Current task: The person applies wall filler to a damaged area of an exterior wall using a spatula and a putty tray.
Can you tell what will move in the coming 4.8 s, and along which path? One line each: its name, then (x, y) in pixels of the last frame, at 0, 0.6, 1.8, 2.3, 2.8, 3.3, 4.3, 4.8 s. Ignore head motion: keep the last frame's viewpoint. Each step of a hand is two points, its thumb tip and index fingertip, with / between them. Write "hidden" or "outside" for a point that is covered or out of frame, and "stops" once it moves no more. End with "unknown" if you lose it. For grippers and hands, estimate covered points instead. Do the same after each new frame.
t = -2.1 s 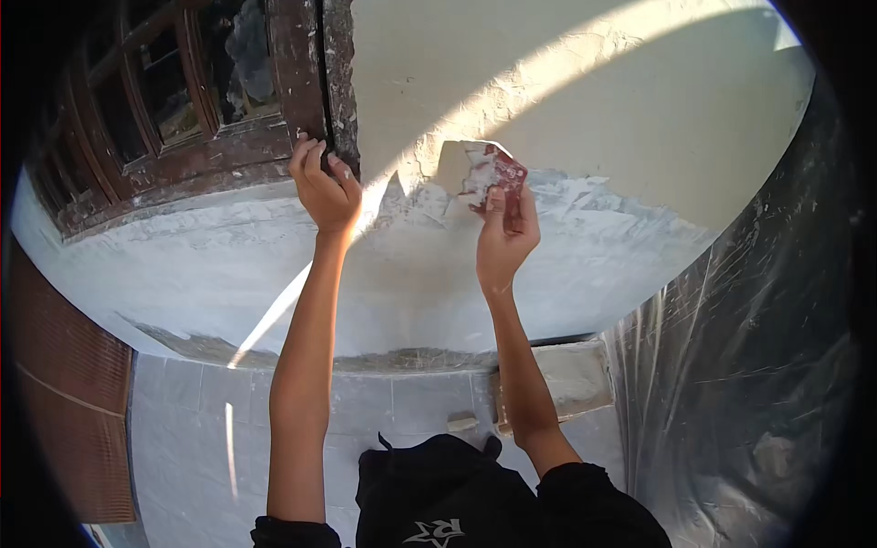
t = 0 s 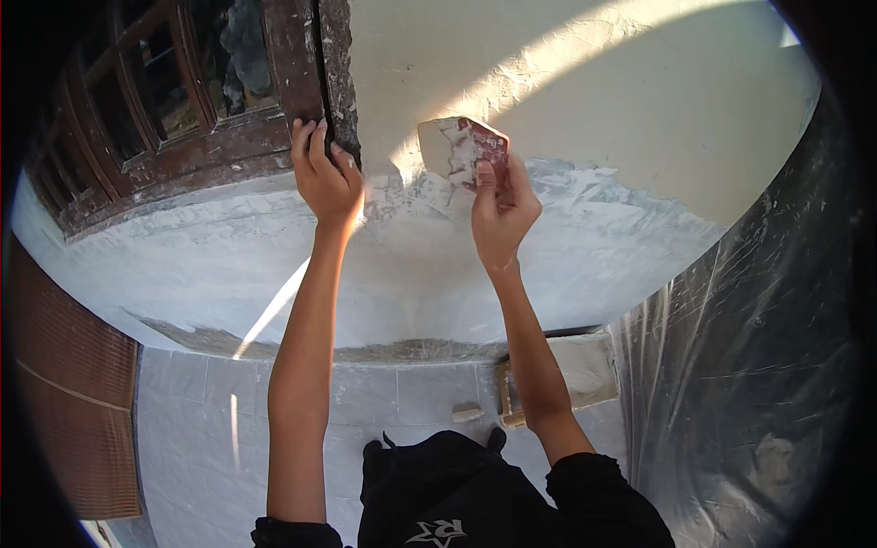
red plastic putty scraper: (466, 152) (517, 145) (459, 166) (514, 174) (544, 178) (526, 171) (491, 176) (489, 172)
right hand: (495, 167)/(500, 149) (535, 156)/(538, 140) (474, 178)/(482, 160) (528, 183)/(534, 168) (560, 190)/(564, 174) (538, 181)/(541, 166) (508, 185)/(512, 170) (506, 181)/(509, 165)

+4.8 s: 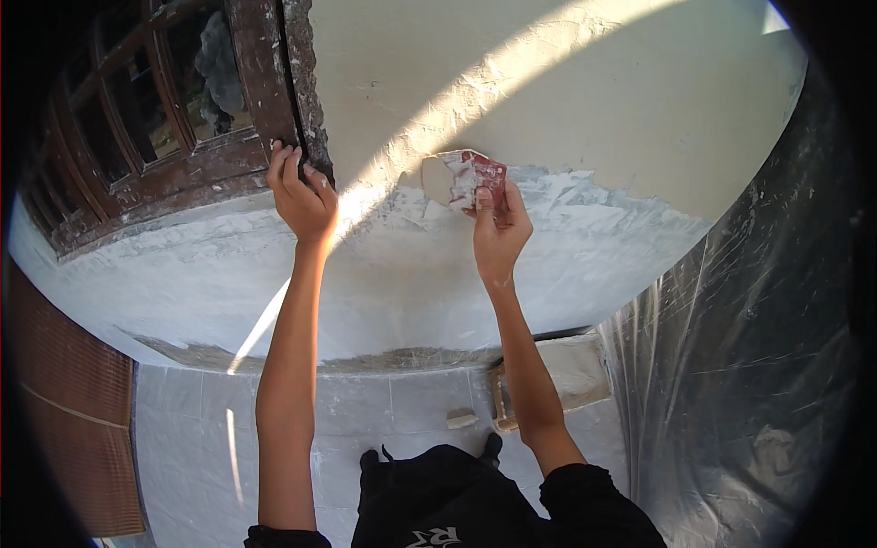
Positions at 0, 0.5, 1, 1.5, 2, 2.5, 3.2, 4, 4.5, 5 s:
red plastic putty scraper: (466, 182) (558, 224) (584, 300) (663, 390) (663, 377) (605, 383) (576, 385) (566, 394) (565, 403) (567, 396)
left hand: (307, 167)/(296, 147) (310, 169)/(301, 149) (360, 240)/(350, 212) (531, 373)/(529, 352) (588, 376)/(583, 361) (557, 391)/(546, 383) (552, 419)/(525, 394) (544, 417)/(521, 395) stops
right hand: (483, 190)/(486, 174) (573, 237)/(574, 224) (604, 318)/(608, 299) (674, 399)/(674, 387) (670, 384)/(669, 378) (611, 385)/(612, 379) (581, 386)/(580, 381) (577, 397)/(572, 392) (572, 398)/(567, 395) (571, 391)/(564, 385)

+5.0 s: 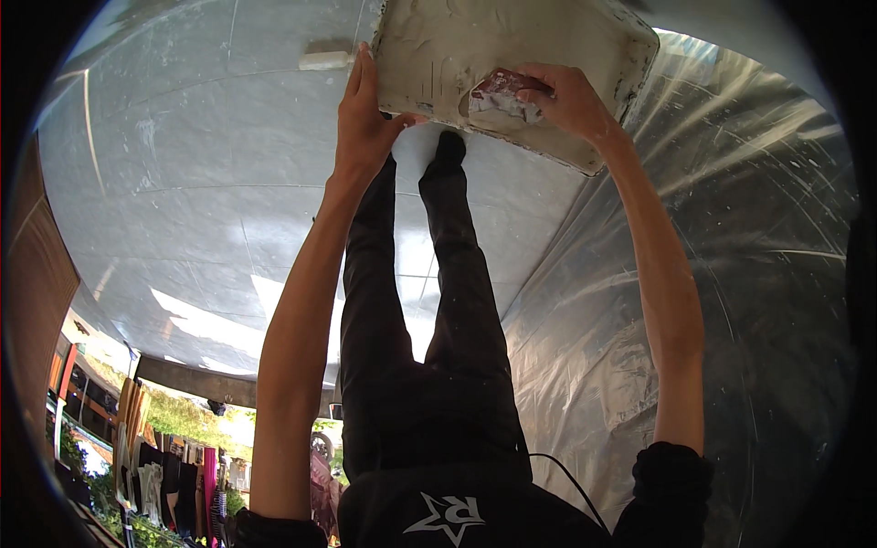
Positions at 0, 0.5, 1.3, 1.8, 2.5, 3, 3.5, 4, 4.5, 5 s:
red plastic putty scraper: (504, 97) (608, 57) hidden hidden hidden hidden hidden hidden hidden hidden
left hand: (417, 112)/(370, 41) (364, 57)/outside unknown
right hand: (518, 93)/(512, 70) (655, 70)/(628, 26) unknown

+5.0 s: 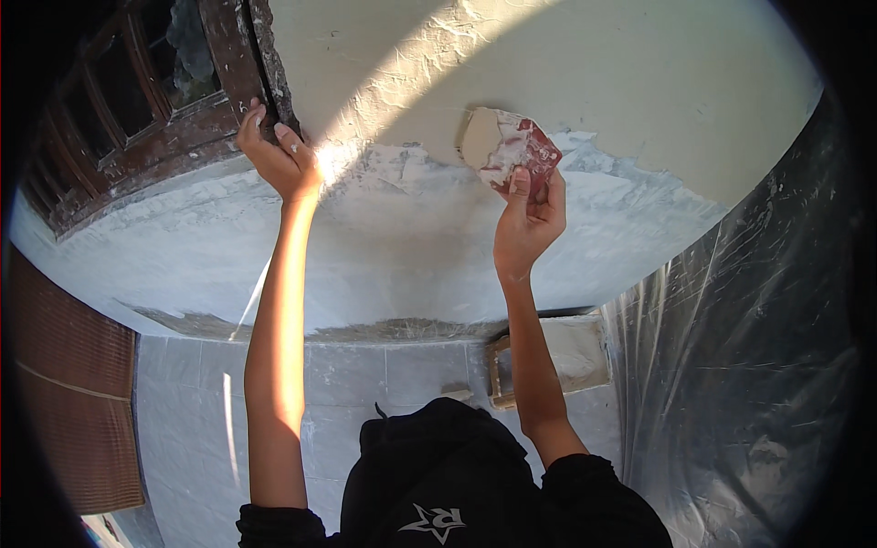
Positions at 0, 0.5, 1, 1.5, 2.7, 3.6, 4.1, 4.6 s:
red plastic putty scraper: (510, 149) (466, 146) (501, 142) (522, 151) (525, 154) (528, 151) (538, 159) (513, 145)
right hand: (522, 167)/(529, 150) (480, 165)/(490, 150) (512, 161)/(521, 148) (526, 168)/(540, 158) (538, 165)/(549, 156) (537, 168)/(551, 160) (543, 180)/(560, 170) (524, 163)/(537, 150)

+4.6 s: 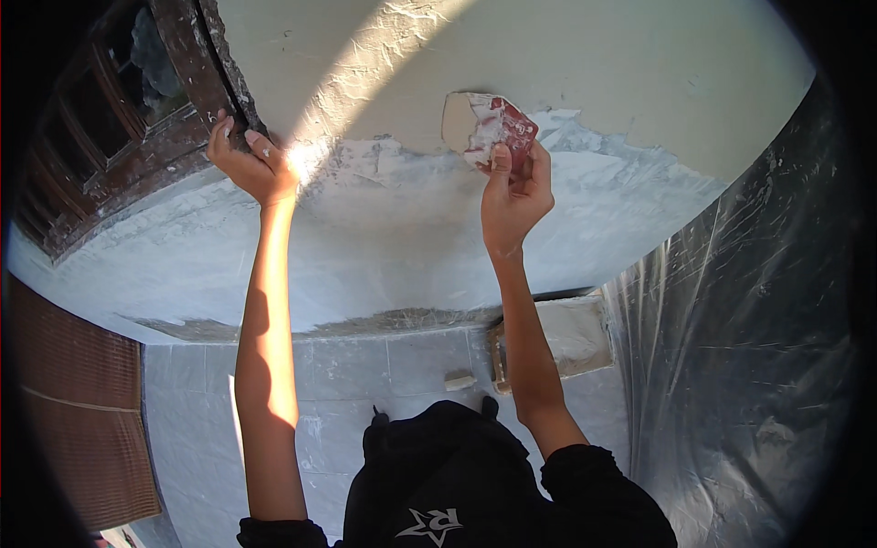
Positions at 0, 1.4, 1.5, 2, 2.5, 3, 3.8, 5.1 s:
red plastic putty scraper: (489, 130) (494, 144) (493, 145) (511, 142) (522, 136) (527, 134) (513, 141) (520, 139)
right hand: (501, 149)/(515, 134) (494, 163)/(505, 147) (497, 165)/(508, 149) (521, 158)/(531, 144) (536, 150)/(545, 138) (538, 145)/(546, 131) (522, 156)/(538, 147) (524, 154)/(536, 141)

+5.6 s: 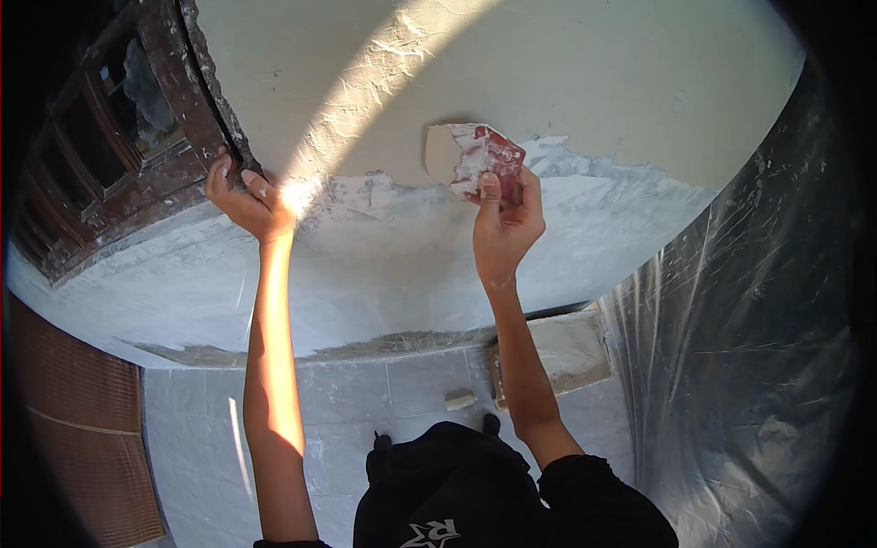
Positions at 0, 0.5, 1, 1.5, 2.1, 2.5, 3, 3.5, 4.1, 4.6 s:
red plastic putty scraper: (476, 159) (500, 158) (533, 165) (515, 153) (502, 159) (514, 156) (527, 168) (520, 156) (493, 154) (470, 147)
right hand: (493, 176)/(505, 161) (517, 173)/(528, 161) (543, 177)/(550, 167) (534, 167)/(542, 154) (513, 170)/(522, 159) (522, 171)/(533, 161) (533, 180)/(543, 167) (533, 170)/(543, 160) (511, 167)/(521, 153) (488, 161)/(500, 147)

